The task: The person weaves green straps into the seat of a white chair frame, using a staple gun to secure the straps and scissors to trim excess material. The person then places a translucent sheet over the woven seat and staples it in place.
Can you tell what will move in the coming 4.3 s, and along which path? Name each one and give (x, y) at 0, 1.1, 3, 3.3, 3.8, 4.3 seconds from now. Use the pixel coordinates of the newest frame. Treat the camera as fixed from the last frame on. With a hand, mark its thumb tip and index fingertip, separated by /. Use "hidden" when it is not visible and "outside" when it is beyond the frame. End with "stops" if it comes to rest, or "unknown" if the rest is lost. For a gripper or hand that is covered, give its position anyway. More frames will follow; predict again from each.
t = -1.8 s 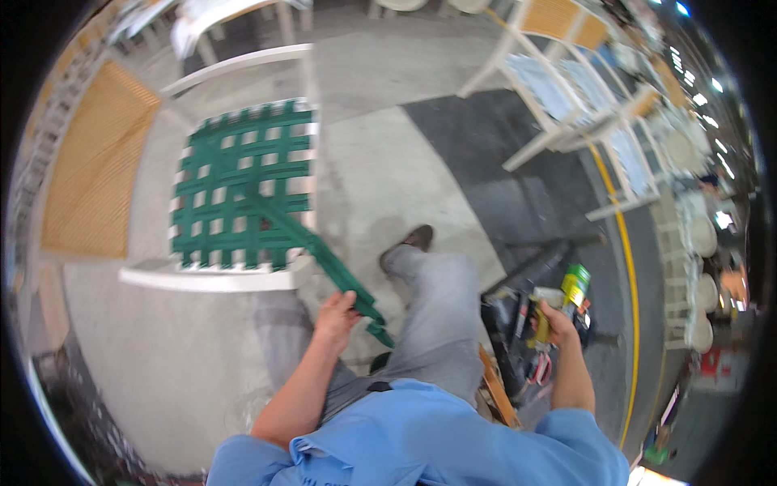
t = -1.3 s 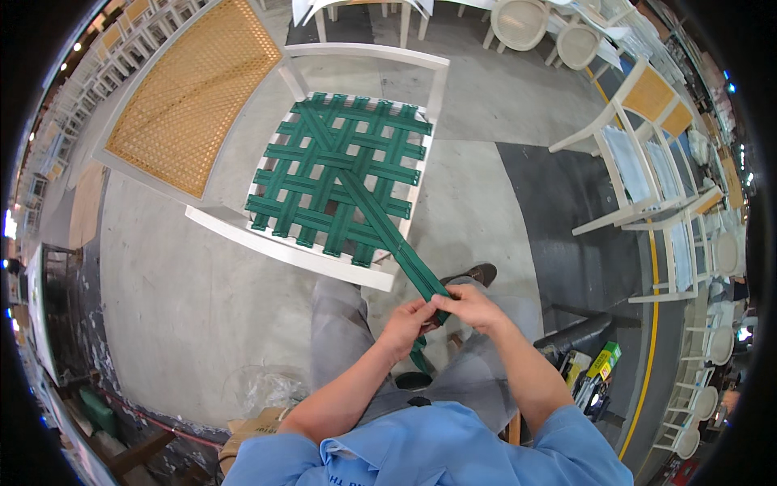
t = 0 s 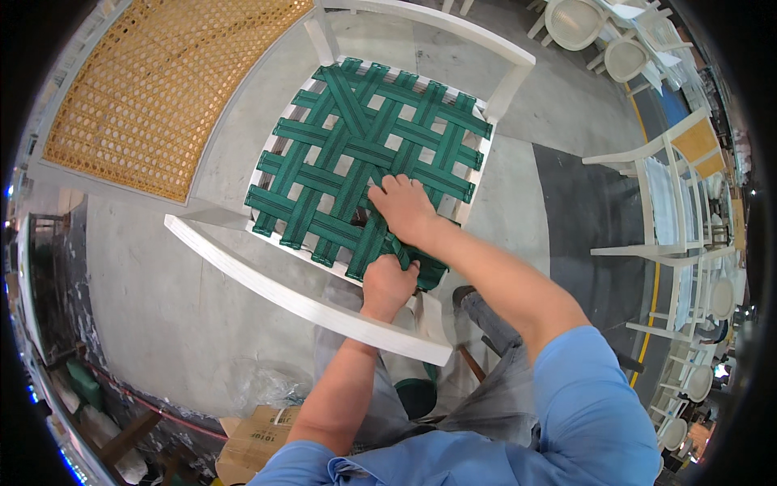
yellow pneumatic staple gun: hidden (567, 407) (462, 288) (465, 288) (459, 292) (481, 289)
long green webbing strap: (407, 253) (436, 249) (428, 261) stops
left hand: (418, 262)/(397, 273) (418, 260)/(398, 265) (431, 277)/(416, 274) (430, 274)/(415, 271) stops
right hand: (391, 213)/(378, 202) (565, 407)/(570, 401) (459, 312)/(453, 268) (463, 313)/(457, 268) (459, 315)/(450, 270) (480, 315)/(481, 276)

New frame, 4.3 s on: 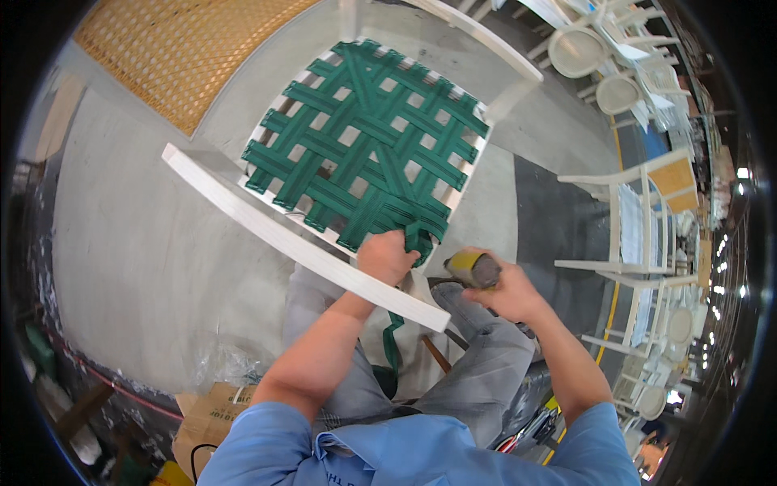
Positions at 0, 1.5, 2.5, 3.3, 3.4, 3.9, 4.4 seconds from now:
white armchair with cane back and green woven seat: (334, 134) (334, 134) (334, 134) (334, 134) (334, 134) (334, 134) (369, 112)
yellow pneumatic staple gun: (474, 270) (533, 405) stops
red-handled scissors: (512, 442) (510, 439) (484, 241) (469, 236) (468, 237) (588, 342) (518, 461)
long green webbing strap: (415, 237) (427, 232) (408, 243) (402, 233) (397, 220) (447, 295) (441, 301)
left hand: (418, 256)/(401, 247) (405, 235)/(387, 217) (409, 252)/(408, 241) (412, 246)/(412, 239) (413, 236)/(413, 232) (442, 297)/(452, 294) (421, 266)/(432, 261)
right hand: (469, 296)/(471, 260) (493, 439)/(507, 438) (477, 260)/(471, 241) (464, 258)/(452, 247) (463, 267)/(453, 250) (553, 349)/(565, 339) (503, 447)/(506, 451)

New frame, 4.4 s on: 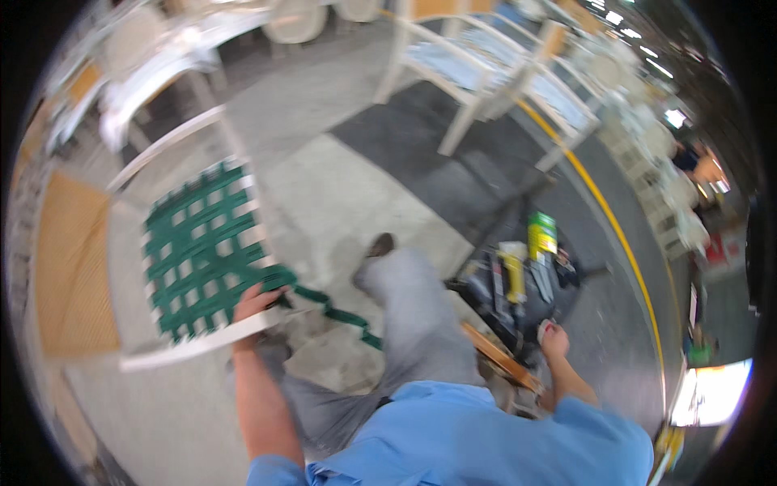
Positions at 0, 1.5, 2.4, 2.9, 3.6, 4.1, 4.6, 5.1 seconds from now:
white armchair with cane back and green woven seat: (176, 249) (149, 262) (136, 311) (164, 300) (188, 294) stops
red-handled scissors: (549, 328) hidden hidden hidden (539, 359) stops
long green webbing strap: (313, 296) (346, 294) (258, 278) (300, 323) (341, 324) (340, 348) (277, 347) (254, 350)
left hand: (272, 294)/(278, 283) (225, 297)/(213, 308) (170, 433)/(147, 444) (150, 424)/(127, 423) (228, 362)/(239, 348) (285, 351)/(313, 344) (246, 335)/(249, 333) (210, 346)/(208, 341)
right hand: (540, 325)/(550, 323) (362, 246)/(361, 243) (200, 208)/(198, 228) (272, 273)/(267, 292) (318, 327)/(309, 340) (316, 335)/(314, 346) (322, 359)/(318, 351) (337, 363)/(330, 356)

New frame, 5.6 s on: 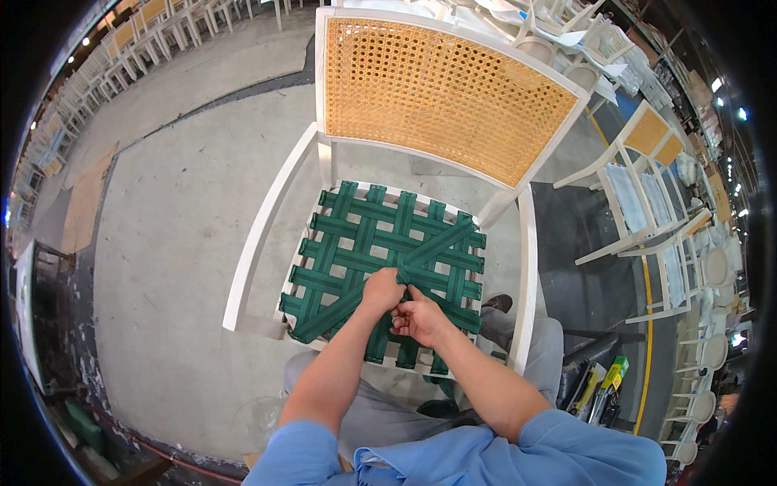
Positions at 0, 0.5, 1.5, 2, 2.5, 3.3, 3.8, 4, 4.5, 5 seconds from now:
white armchair with cane back and green woven seat: (395, 225) (395, 225) (395, 225) (395, 225) (395, 225) (392, 229) (397, 230) (406, 231) (403, 225) (414, 225)
long green webbing strap: (447, 309) (440, 311) (446, 312) (390, 280) (420, 297) (414, 305) (433, 299) (452, 302) (458, 301) (461, 296)
left hand: (405, 288)/(397, 277) (377, 262)/(380, 257) (378, 262)/(385, 263) (367, 239)/(367, 240) (338, 204)/(344, 203) (350, 248)/(358, 241) (342, 203)/(354, 192) (352, 178)/(364, 165) (371, 228)/(381, 214) (441, 266)/(444, 243)
right hand: (399, 306)/(407, 287) (398, 268)/(388, 275) (399, 259)/(386, 272) (411, 261)/(401, 261) (472, 319)/(479, 304) (488, 339)/(481, 316) (525, 339)/(523, 307) (534, 332)/(530, 301) (544, 315)/(545, 287) (487, 308)/(482, 287)

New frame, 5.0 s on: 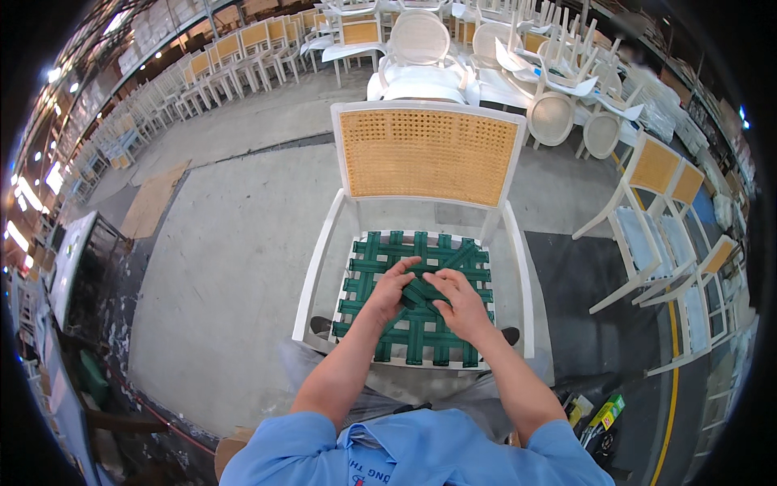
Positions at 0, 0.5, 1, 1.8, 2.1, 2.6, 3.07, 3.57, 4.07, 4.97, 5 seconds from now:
yellow pneumatic staple gun: (577, 411) (577, 411) (577, 411) (577, 411) (577, 411) (577, 411) (577, 411) (577, 411) (576, 414) (379, 241) (378, 240)
long green webbing strap: (421, 294) (402, 281) (399, 286) (402, 290) (389, 283) (380, 275) (383, 273) (391, 293) (392, 294) (395, 286) (392, 284)
left hand: (411, 272)/(418, 257) (399, 289)/(410, 293) (391, 282)/(394, 288) (415, 315)/(412, 295) (361, 278)/(355, 272) (356, 250)/(351, 263) (360, 250)/(350, 261) (357, 241)/(359, 255) (349, 246)/(339, 258) (362, 244)/(354, 256) (360, 244)/(352, 256)
right hand: (439, 303)/(430, 282) (409, 282)/(407, 270) (407, 284)/(402, 275) (393, 274)/(391, 271) (374, 255)/(376, 254) (361, 245)/(363, 245) (367, 237)/(368, 233) (625, 334)/(622, 338) (567, 423)/(574, 417) (362, 237)/(368, 237) (361, 237)/(367, 236)

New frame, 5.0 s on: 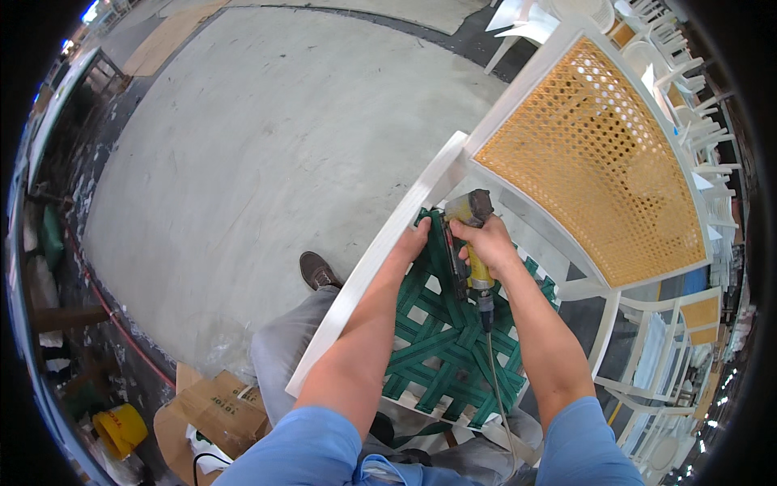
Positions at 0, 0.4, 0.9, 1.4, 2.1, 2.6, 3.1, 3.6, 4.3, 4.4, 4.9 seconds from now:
white armchair with cane back and green woven seat: (500, 267) (500, 267) (500, 267) (500, 267) (500, 267) (500, 267) (500, 267) (487, 269) (477, 265) (465, 260) (503, 267)
yellow pneumatic staple gun: (470, 241) (460, 236) (459, 236) (458, 236) (460, 235) (638, 403) outside outside outside stops
long green webbing strap: (454, 304) (452, 303) (451, 303) (455, 306) (451, 302) (449, 292) (464, 323) (464, 323) (464, 323) (464, 323) (481, 359)
left hand: (434, 218)/(409, 220) (429, 218)/(405, 219) (430, 221)/(407, 219) (428, 229)/(409, 220) (425, 228)/(403, 221) (426, 215)/(397, 214) (440, 356)/(434, 355) (416, 391)/(413, 385) (400, 352)/(399, 336) (400, 359)/(391, 334) (452, 414)/(449, 401)
right hand: (452, 224)/(456, 223) (443, 219)/(448, 220) (441, 220)/(445, 223) (436, 221)/(442, 224) (437, 223)/(447, 223) (625, 378)/(612, 354) outside (524, 480)/(520, 478) (519, 399)/(511, 381) (515, 388)/(504, 370) (469, 390)/(466, 385)

